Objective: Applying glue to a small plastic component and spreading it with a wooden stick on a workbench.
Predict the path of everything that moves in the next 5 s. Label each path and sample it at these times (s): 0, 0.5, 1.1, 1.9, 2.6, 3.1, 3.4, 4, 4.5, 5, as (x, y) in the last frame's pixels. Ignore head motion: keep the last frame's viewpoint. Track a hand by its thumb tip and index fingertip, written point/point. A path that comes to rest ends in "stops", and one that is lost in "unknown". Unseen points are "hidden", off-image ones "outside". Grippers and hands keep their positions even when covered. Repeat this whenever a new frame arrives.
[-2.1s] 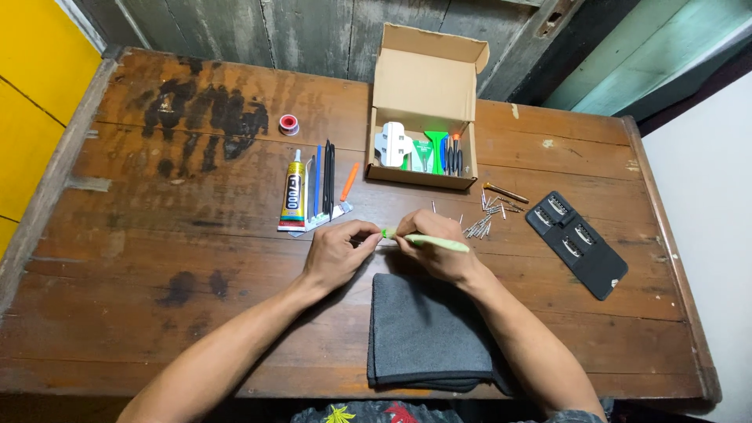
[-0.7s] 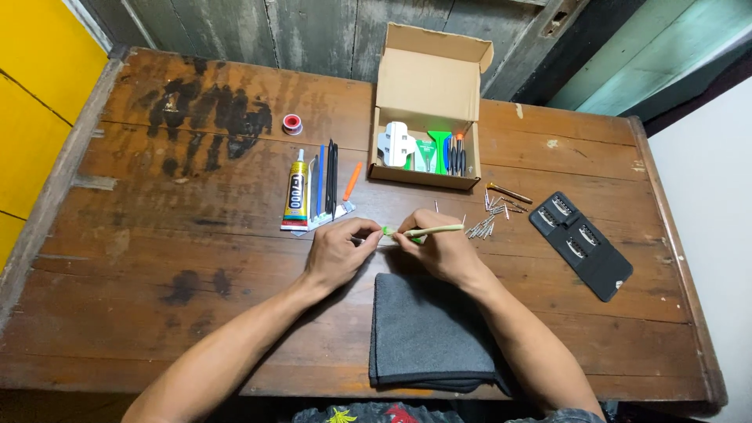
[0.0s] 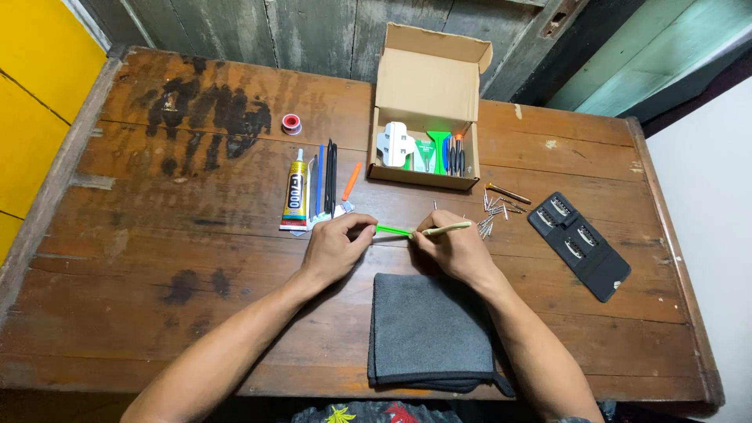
pale green stick-like brush: (443, 229) (426, 221) (433, 213) (439, 214) (435, 216) (447, 211) (429, 216) (443, 209) (445, 205) (450, 201)
left hand: (372, 227)/(377, 221) (374, 233)/(385, 229) (377, 237)/(386, 231) (377, 238)/(388, 233) (379, 241)/(386, 236) (379, 242)/(386, 238) (379, 240)/(387, 236) (378, 239)/(386, 236) (381, 236)/(385, 235) (384, 244)/(384, 244)
right hand: (415, 237)/(420, 235) (399, 233)/(403, 228) (398, 229)/(405, 226) (399, 231)/(405, 228) (412, 229)/(417, 223) (406, 228)/(411, 224) (415, 225)/(420, 219) (404, 226)/(409, 223) (412, 228)/(417, 223) (422, 221)/(426, 216)

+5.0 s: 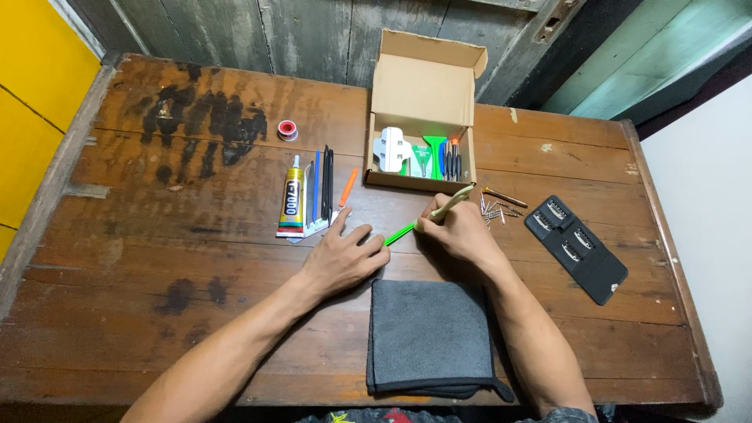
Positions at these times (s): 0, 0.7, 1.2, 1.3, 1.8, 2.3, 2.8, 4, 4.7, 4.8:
pale green stick-like brush: (448, 206) (453, 206) (434, 216) (442, 212) (436, 214) (436, 215) (443, 213) (441, 219) stops

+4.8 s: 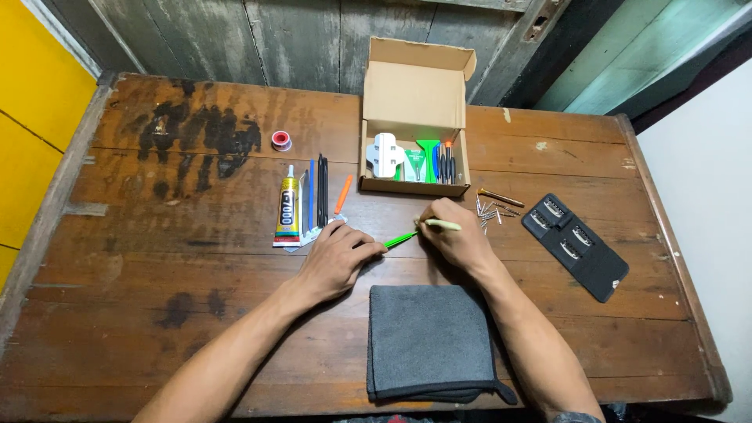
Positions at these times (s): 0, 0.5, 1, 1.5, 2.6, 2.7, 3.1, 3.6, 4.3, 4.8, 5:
bright green plastic pry tool: (398, 240) (398, 242) (397, 242) (398, 241) (397, 243) (398, 242) (393, 247) (391, 244) stops
pale green stick-like brush: (438, 223) (446, 218) (450, 219) (437, 225) (444, 220) (432, 229) stops
right hand: (422, 226)/(424, 221) (418, 221)/(421, 218) (418, 235)/(422, 231) (419, 231)/(421, 227) (416, 234)/(419, 229) (424, 233)/(426, 227) (410, 239)/(412, 235) (413, 237)/(414, 232) (396, 249)/(399, 245) stops

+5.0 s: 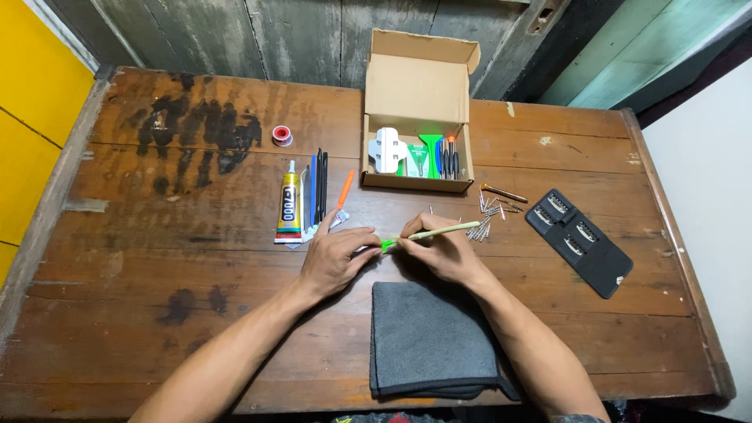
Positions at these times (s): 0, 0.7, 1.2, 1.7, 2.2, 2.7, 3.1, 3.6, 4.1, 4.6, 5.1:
pale green stick-like brush: (437, 231) (436, 232) (431, 231) (435, 225) (446, 224) (441, 223) (433, 227) (431, 229) (445, 217) (435, 226) (430, 231)
right hand: (401, 244)/(406, 239) (398, 244)/(402, 242) (394, 244)/(397, 241) (397, 246)/(400, 241) (409, 238)/(415, 236) (404, 242)/(409, 239) (395, 251)/(399, 247) (394, 248)/(398, 244) (422, 237)/(430, 234) (396, 255)/(401, 249) (394, 250)/(397, 245)

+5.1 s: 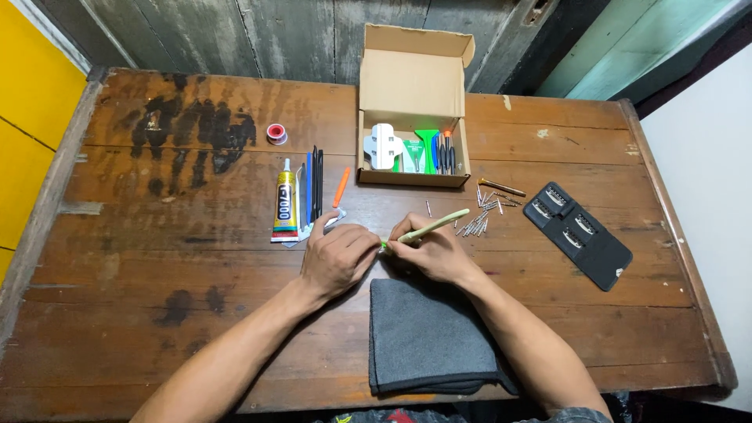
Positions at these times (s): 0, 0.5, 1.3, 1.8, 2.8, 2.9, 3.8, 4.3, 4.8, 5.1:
bright green plastic pry tool: (383, 246) (390, 239) (393, 237) (387, 239) (382, 241) (387, 237) (385, 244) (389, 241) (394, 229) (385, 239)
pale green stick-like brush: (428, 228) (451, 213) (445, 211) (435, 218) (425, 221) (431, 216) (416, 223) (423, 221) (438, 214) (432, 220)
right hand: (391, 247)/(395, 243) (424, 241)/(424, 234) (419, 234)/(422, 231) (400, 239)/(404, 235) (389, 239)/(392, 234) (401, 233)/(403, 229) (390, 247)/(393, 241) (400, 243)/(405, 236) (413, 227)/(416, 222) (393, 238)/(398, 233)

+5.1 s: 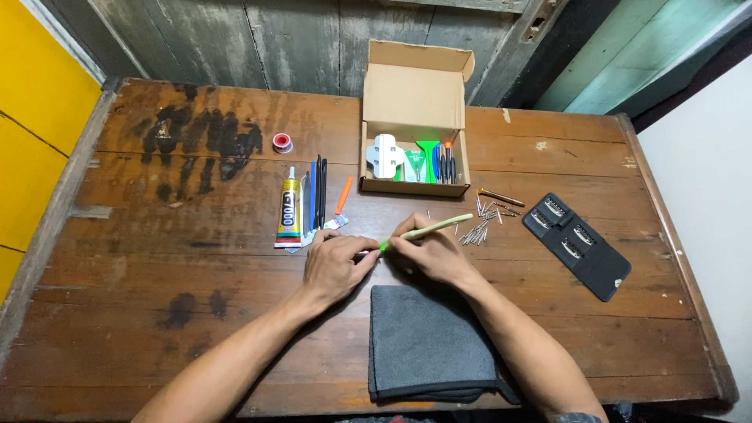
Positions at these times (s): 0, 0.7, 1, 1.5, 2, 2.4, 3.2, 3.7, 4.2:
bright green plastic pry tool: (384, 246) (393, 236) (410, 192) (436, 162) (435, 171) (433, 170) (425, 167) (425, 167) hidden
pale green stick-like brush: (431, 228) (452, 215) (482, 227) (484, 231) (485, 230) (484, 231) (476, 232) stops
left hand: (376, 250)/(380, 246) (374, 245)/(376, 245) (394, 204)/(394, 212) (426, 160)/(418, 165) (421, 175)/(423, 167) (415, 178)/(420, 174) (389, 165)/(388, 162) (416, 165)/(411, 171) (411, 169)/(412, 169)
right hand: (393, 245)/(397, 241) (424, 224)/(430, 219) (446, 229)/(452, 227) (447, 232)/(453, 231) (448, 233)/(453, 231) (448, 233)/(453, 232) stops

